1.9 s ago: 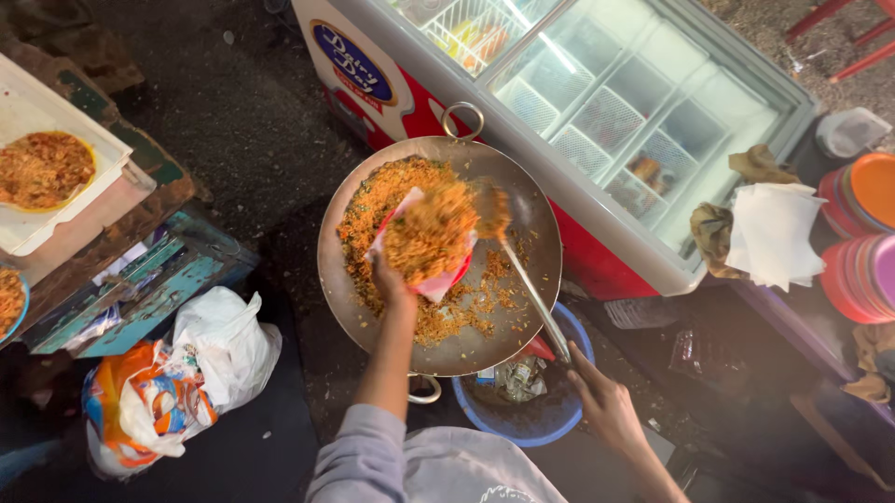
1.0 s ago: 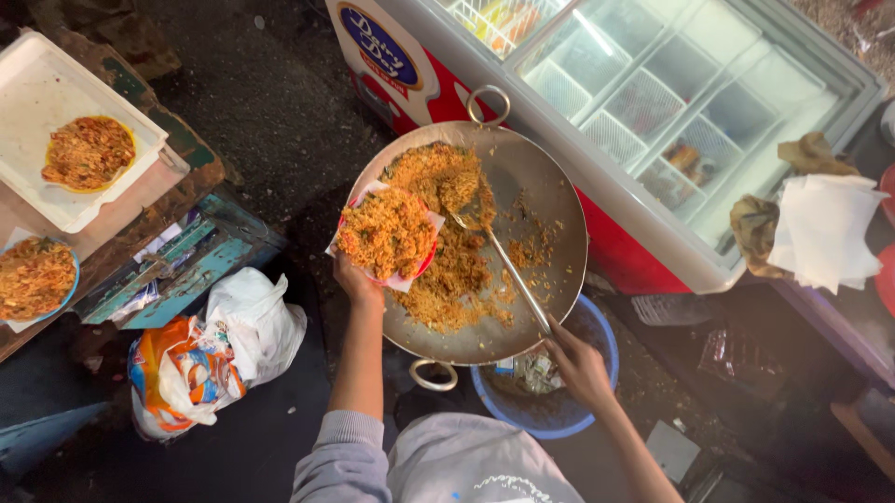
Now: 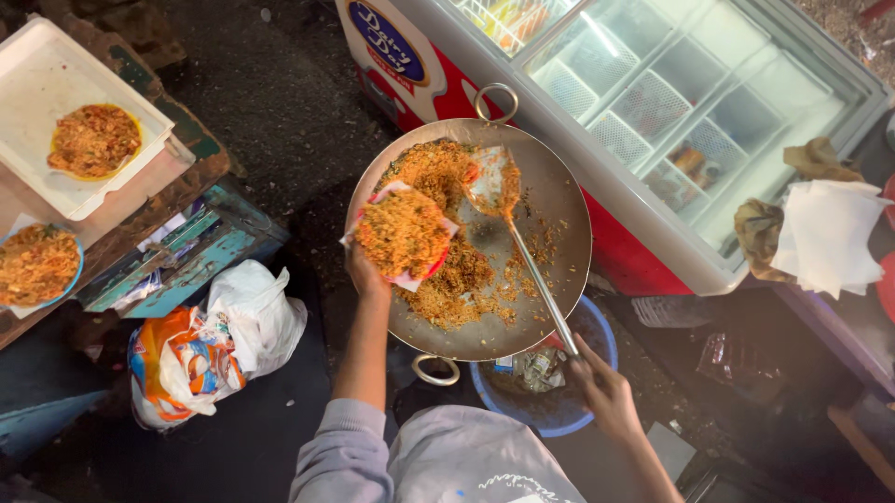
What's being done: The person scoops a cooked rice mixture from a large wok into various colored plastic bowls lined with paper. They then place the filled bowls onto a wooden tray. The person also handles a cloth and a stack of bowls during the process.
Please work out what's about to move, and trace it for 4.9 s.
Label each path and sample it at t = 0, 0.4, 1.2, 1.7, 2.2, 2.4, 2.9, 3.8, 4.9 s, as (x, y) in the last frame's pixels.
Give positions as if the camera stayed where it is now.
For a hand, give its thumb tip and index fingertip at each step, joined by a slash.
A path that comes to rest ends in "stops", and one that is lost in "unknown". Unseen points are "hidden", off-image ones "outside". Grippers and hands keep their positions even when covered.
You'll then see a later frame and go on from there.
long metal spatula: (531, 268) (546, 284) (460, 279) stops
red plastic bowl of rice with paper liner: (400, 236) (453, 249) (276, 318) (37, 351) outside outside outside stops
left hand: (350, 236)/(364, 226) (406, 250)/(419, 238) (205, 353)/(222, 322) outside outside outside outside (417, 329)/(420, 308) (688, 247)/(675, 242)
right hand: (572, 367)/(577, 335) (577, 368)/(584, 339) (350, 295)/(339, 288) (125, 331)/(126, 336) (73, 342)/(72, 344) (60, 353)/(64, 344) (109, 356)/(114, 343) (429, 370)/(436, 349) (712, 290)/(714, 277)

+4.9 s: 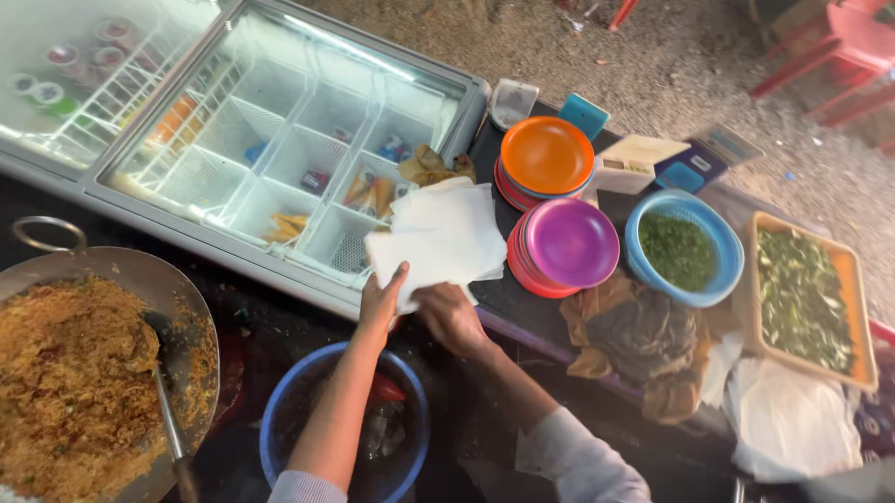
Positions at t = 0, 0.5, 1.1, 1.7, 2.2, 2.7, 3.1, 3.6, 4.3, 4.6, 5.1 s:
long metal spatula: (166, 412) (166, 412) (166, 412) (166, 412) (191, 400) (213, 389) (266, 365) (192, 377) (205, 369) (200, 376) (233, 414)
blue plastic bowl: hidden (586, 146) (544, 159) (383, 305) (176, 406) outside outside outside (67, 376) outside (27, 377)
orange plastic bowl: (547, 154) (540, 150) (456, 190) stops
white paper sheet: (417, 261) (424, 274) (435, 283) (390, 305) (193, 398) outside outside outside (86, 374) (1, 406) (51, 370)
left hand: (401, 270)/(397, 266) (411, 259)/(419, 281) (420, 265)/(426, 262) (333, 303)/(327, 301) (130, 430)/(140, 406) outside outside outside (12, 417)/(51, 386) outside outside/(11, 384)
right hand: (420, 308)/(414, 296) (529, 179)/(526, 174) (533, 192)/(533, 191) (437, 338)/(423, 312) (254, 355)/(244, 325) (243, 466)/(260, 417) (302, 394)/(300, 369) (238, 443)/(240, 404) (234, 417)/(241, 384) (231, 452)/(244, 414) (267, 475)/(282, 436)

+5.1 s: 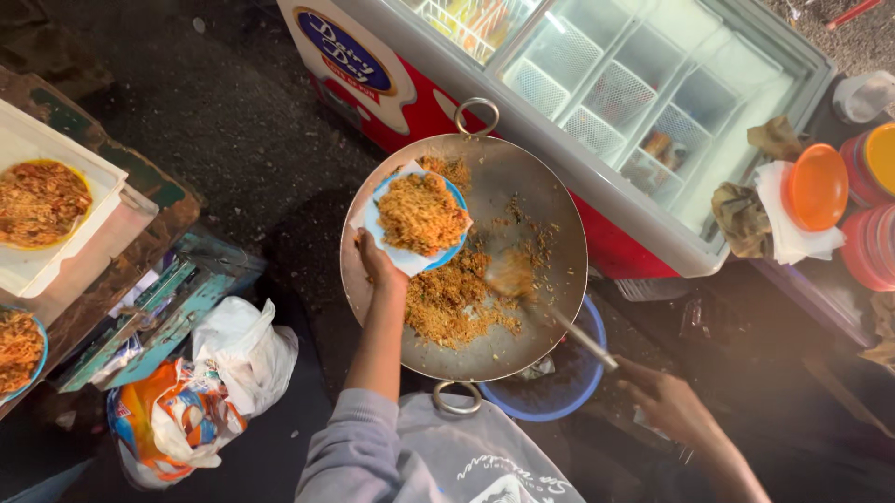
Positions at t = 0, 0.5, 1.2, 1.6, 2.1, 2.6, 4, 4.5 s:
long metal spatula: (562, 321) (537, 289) (568, 308) (514, 277) (550, 307) (525, 296) (526, 284) (560, 290)
blue plastic bowl: (417, 221) (394, 227) (440, 237) (396, 233) (464, 249) (366, 257) (388, 271) (426, 251)
white paper sheet: (410, 221) (384, 228) (435, 234) (389, 231) (460, 248) (358, 258) (381, 273) (422, 252)
left hand: (359, 229)/(369, 218) (333, 233)/(344, 223) (386, 241)/(395, 238) (337, 232)/(347, 222) (407, 245)/(419, 239) (300, 268)/(315, 246) (326, 291)/(338, 269) (372, 275)/(383, 260)
right hand: (622, 388)/(622, 359) (583, 377)/(586, 346) (605, 398)/(614, 370) (548, 351)/(555, 329) (580, 388)/(588, 364) (567, 369)/(570, 343) (568, 354)/(569, 330) (614, 399)/(618, 367)

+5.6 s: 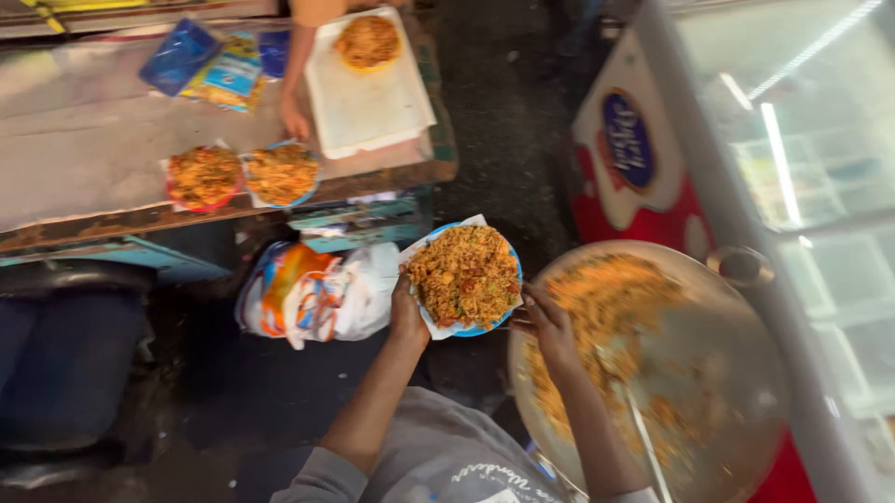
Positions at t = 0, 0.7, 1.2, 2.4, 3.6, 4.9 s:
blue plastic bowl: (466, 278) (365, 153) (369, 131) hidden hidden hidden
white paper sheet: (460, 278) (361, 154) (366, 131) hidden hidden hidden
left hand: (402, 269)/(426, 260) (331, 175)/(344, 169) (334, 147)/(346, 140) (798, 433)/(804, 432) (890, 501)/outside (846, 429)/(867, 407)
right hand: (529, 298)/(519, 284) (431, 259)/(432, 256) (452, 322)/(455, 320) outside outside outside

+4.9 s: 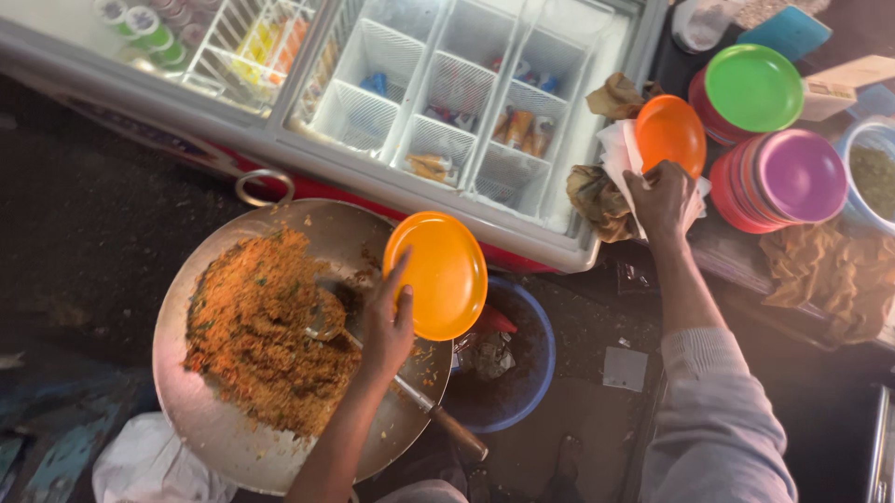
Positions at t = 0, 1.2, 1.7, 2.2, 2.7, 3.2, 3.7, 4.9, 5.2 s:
long metal spatula: (403, 384) hidden (404, 381) (357, 338) (381, 347) (442, 354) (380, 341) (380, 333) (419, 327)
yellow-orange plastic bowl: (435, 275) (353, 426) (157, 430) (185, 422) (254, 361) (235, 339) (209, 395) (247, 372) (292, 335)
white paper sheet: (636, 175) (353, 393) (158, 410) (184, 410) (255, 354) (234, 332) (205, 389) (245, 364) (291, 327)
left hand: (410, 288)/(409, 252) (304, 387)/(310, 361) (55, 474)/(102, 417) (100, 465)/(140, 422) (192, 392)/(211, 366) (177, 388)/(198, 347) (148, 443)/(167, 398) (188, 411)/(208, 375) (233, 372)/(251, 347)
right hand: (627, 178)/(647, 180) (414, 428)/(422, 392) (440, 437)/(432, 386) (411, 379)/(399, 346) (467, 406)/(448, 371) (514, 388)/(501, 360) (463, 399)/(450, 362) (474, 408)/(464, 367) (498, 401)/(491, 358)

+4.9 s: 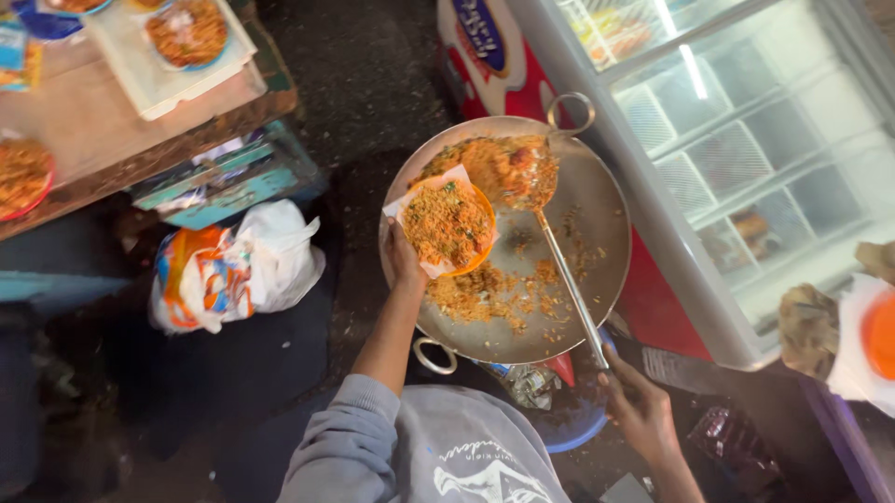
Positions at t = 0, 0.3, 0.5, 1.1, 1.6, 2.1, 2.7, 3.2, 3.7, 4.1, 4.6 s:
long metal spatula: (565, 272) (602, 290) (606, 301) (545, 258) (595, 293) (528, 277) (599, 289) (566, 296) (537, 273) (575, 281) (575, 292)
yellow-orange plastic bowl: (447, 226) (487, 228) (480, 226) (417, 223) (468, 219) (397, 210) (472, 232) (426, 213) (399, 221) (459, 221) (442, 230)
white paper sheet: (438, 222) (479, 224) (473, 222) (409, 220) (459, 214) (388, 206) (462, 228) (416, 210) (389, 218) (450, 218) (435, 227)
left hand: (389, 220)/(407, 210) (427, 221)/(438, 217) (422, 214)/(429, 206) (356, 221)/(372, 206) (411, 218)/(424, 210) (331, 210)/(349, 193) (410, 218)/(424, 210) (362, 210)/(384, 196) (335, 224)/(356, 206) (398, 220)/(411, 213) (385, 226)/(398, 218)
right hand: (601, 380)/(608, 346) (629, 389)/(640, 356) (636, 388)/(645, 358) (571, 332)/(577, 306) (627, 377)/(635, 347) (561, 338)/(562, 315) (626, 386)/(638, 356) (600, 371)/(604, 342) (565, 346)/(571, 321) (616, 399)/(627, 365) (601, 367)/(608, 343)

